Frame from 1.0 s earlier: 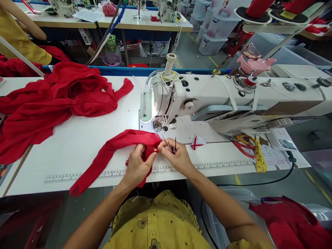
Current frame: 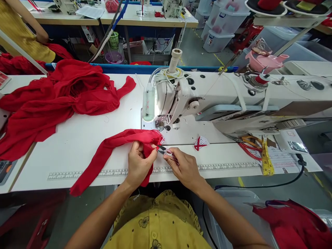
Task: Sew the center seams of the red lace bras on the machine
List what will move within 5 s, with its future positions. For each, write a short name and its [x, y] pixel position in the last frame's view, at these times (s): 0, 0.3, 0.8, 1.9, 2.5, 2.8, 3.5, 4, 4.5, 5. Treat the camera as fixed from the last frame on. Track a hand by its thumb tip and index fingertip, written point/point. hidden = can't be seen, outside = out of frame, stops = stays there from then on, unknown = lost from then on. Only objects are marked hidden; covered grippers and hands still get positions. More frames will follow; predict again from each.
pink-handled thread snips: [167, 152] [166, 152] [166, 154] [174, 154] [169, 160] [169, 159] [170, 161] [170, 161] [171, 162] [177, 160]
left hand: [157, 149]/[150, 143] [157, 149]/[150, 143] [159, 151]/[152, 145] [159, 151]/[154, 146] [157, 151]/[151, 150] [156, 152]/[150, 150] [156, 153]/[151, 152] [155, 153]/[151, 151] [156, 154]/[151, 155] [157, 154]/[151, 156]
right hand: [165, 157]/[166, 153] [164, 156]/[165, 153] [164, 157]/[165, 154] [168, 158]/[170, 157] [168, 164]/[171, 168] [168, 163]/[171, 167] [169, 164]/[172, 170] [168, 163]/[172, 171] [169, 163]/[173, 171] [166, 161]/[171, 160]

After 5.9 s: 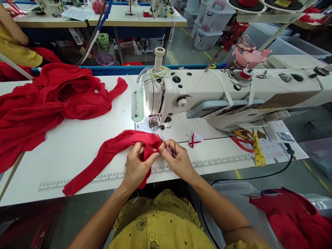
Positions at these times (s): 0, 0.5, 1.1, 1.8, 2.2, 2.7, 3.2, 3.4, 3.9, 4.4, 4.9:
pink-handled thread snips: [168, 147] [169, 161] [164, 158] [165, 159] [165, 159] [166, 158] [164, 150] [168, 147] [171, 148] [168, 160] [166, 157]
thin metal awl: [175, 147] hidden hidden hidden hidden hidden hidden hidden [177, 147] [176, 177] [169, 175]
right hand: [160, 147]/[162, 152] [168, 164]/[169, 166] [164, 162]/[168, 168] [163, 161]/[170, 171] [164, 161]/[170, 171] [165, 159]/[171, 170] [160, 151]/[160, 153] [162, 148]/[164, 153] [161, 147]/[164, 153] [169, 165]/[168, 155] [169, 161]/[171, 152]

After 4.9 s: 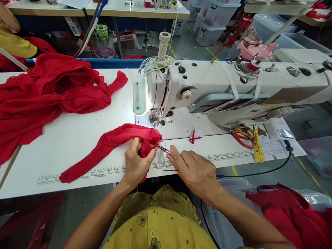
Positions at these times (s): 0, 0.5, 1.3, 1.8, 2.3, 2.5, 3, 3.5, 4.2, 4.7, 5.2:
red lace bra: [124, 135] [124, 134] [126, 134] [126, 134] [127, 134] [127, 133] [122, 134] [118, 140] [117, 160] [114, 153] [126, 154]
pink-handled thread snips: [168, 151] [166, 151] [170, 153] [168, 152] [168, 147] [165, 144] [178, 139] stops
thin metal awl: [170, 170] hidden hidden hidden hidden hidden hidden [170, 138] [155, 144] [148, 136] [149, 146]
left hand: [155, 147]/[145, 149] [154, 147]/[145, 150] [155, 148]/[148, 148] [155, 149]/[147, 150] [154, 149]/[147, 150] [155, 149]/[147, 150] [153, 146]/[144, 136] [150, 158]/[142, 145] [138, 144]/[136, 150] [139, 126]/[133, 128] [145, 125]/[142, 125]
right hand: [170, 156]/[172, 147] [171, 155]/[171, 146] [173, 158]/[175, 148] [171, 155]/[173, 147] [162, 151]/[164, 149] [164, 147]/[163, 150] [175, 140]/[178, 137] [154, 141]/[153, 147] [139, 159]/[140, 152] [134, 142]/[144, 145] [151, 147]/[151, 145]

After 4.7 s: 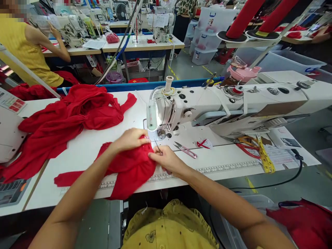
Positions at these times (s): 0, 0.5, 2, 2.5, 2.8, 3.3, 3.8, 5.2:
red lace bra: [129, 163] [138, 164] [135, 164] [138, 165] [137, 164] [136, 167] [139, 165] [135, 159]
thin metal awl: [158, 147] [158, 157] hidden hidden hidden [166, 147] hidden [163, 163]
left hand: [149, 138]/[143, 141] [153, 137]/[150, 137] [152, 150]/[157, 144] [153, 142]/[152, 144] [153, 140]/[152, 143] [151, 143]/[145, 149] [155, 142]/[151, 143] [147, 148]/[152, 143]
right hand: [146, 152]/[154, 155] [160, 157]/[159, 156] [159, 158]/[162, 157] [165, 157]/[164, 156] [161, 148]/[159, 150] [155, 151]/[159, 156] [164, 153]/[160, 152] [163, 155]/[157, 150]

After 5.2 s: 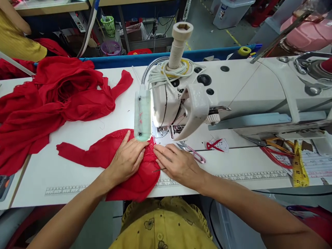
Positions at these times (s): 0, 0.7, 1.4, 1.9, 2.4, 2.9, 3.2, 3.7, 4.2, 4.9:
pink-handled thread snips: [192, 152] [192, 152] [192, 152] [192, 152] [192, 152] [192, 152] [192, 152] [191, 149] [169, 155] [191, 149]
thin metal awl: [161, 169] [162, 166] [166, 161] [164, 151] [161, 143] [161, 141] [160, 142] [190, 159] [180, 160] [164, 160]
left hand: [142, 151]/[149, 144] [141, 151]/[153, 144] [142, 151]/[152, 146] [140, 151]/[153, 149] [141, 151]/[155, 150] [141, 151]/[153, 143] [141, 151]/[154, 144] stops
right hand: [161, 160]/[155, 153] [160, 160]/[155, 149] [164, 153]/[159, 146] [161, 148]/[158, 148] [162, 140]/[159, 142] [161, 139]/[159, 141] [159, 141]/[158, 141] [199, 156]/[196, 150] [167, 155]/[175, 158] [170, 152]/[157, 151]

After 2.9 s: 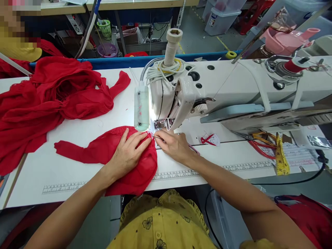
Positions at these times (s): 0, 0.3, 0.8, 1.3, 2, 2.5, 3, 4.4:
red lace bra: [124, 158] [125, 159] [124, 158] [124, 159] [125, 158] [125, 157] [126, 159] [163, 177]
pink-handled thread snips: [193, 149] [193, 149] [186, 143] [166, 148] [186, 140] stops
thin metal awl: [158, 137] [157, 138] [186, 153] [176, 154] [162, 154] [161, 158] [162, 157] [248, 160]
left hand: [139, 147]/[151, 139] [139, 147]/[152, 140] [139, 147]/[153, 139] [140, 147]/[153, 138] [141, 147]/[153, 141] [139, 145]/[148, 136] [123, 134]/[126, 129] [106, 173]/[113, 163]
right hand: [158, 135]/[156, 137] [156, 136]/[156, 137] [193, 149]/[191, 144] [164, 149]/[172, 152] [167, 147]/[155, 146] [166, 146]/[155, 146] [170, 144]/[156, 143] [219, 170]/[210, 165]

